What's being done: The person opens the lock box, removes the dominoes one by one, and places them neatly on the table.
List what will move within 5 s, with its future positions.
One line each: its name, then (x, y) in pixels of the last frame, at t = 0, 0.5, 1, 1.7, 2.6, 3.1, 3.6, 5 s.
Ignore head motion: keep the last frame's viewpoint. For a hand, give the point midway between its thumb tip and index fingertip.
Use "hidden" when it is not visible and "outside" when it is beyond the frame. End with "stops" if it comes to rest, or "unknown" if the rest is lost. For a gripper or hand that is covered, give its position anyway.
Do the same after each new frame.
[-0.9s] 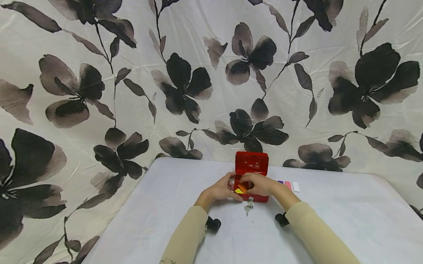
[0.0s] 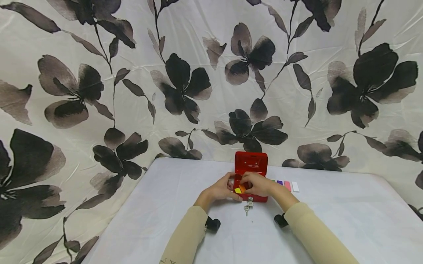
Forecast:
orange domino: (242, 188) (242, 188) (244, 185) (249, 181) (267, 181) (279, 182) (293, 183) (304, 187)
right hand: (235, 189) (236, 188) (236, 184) (241, 180) (258, 180) (271, 181) (283, 181) (294, 187)

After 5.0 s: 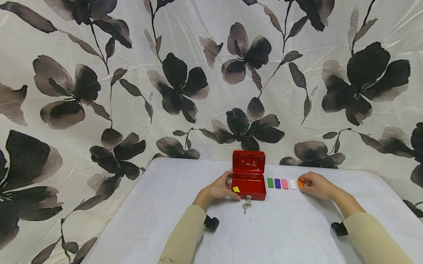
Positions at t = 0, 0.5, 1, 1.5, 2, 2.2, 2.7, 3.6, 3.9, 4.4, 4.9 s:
right hand: (291, 185) (291, 184) (291, 184) (293, 184) (301, 186) (299, 186) (284, 184) (250, 181) (243, 182) (237, 184) (233, 186)

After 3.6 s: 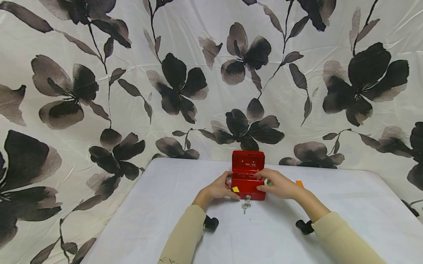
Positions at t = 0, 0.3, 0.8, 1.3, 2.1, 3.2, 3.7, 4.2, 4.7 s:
right hand: (249, 182) (242, 182) (237, 184) (232, 186) (231, 185) (228, 187) (229, 185) stops

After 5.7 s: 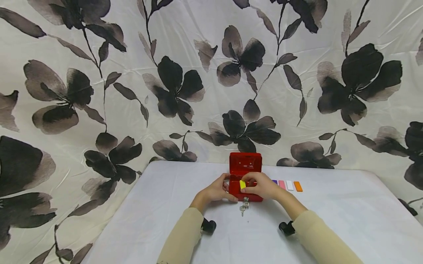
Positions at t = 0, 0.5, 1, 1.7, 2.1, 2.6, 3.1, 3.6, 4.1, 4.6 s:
yellow domino: (243, 185) (250, 185) (261, 185) (276, 185) (286, 186) (301, 185) (308, 186) stops
right hand: (235, 185) (241, 184) (252, 185) (267, 186) (277, 187) (291, 186) (298, 186) stops

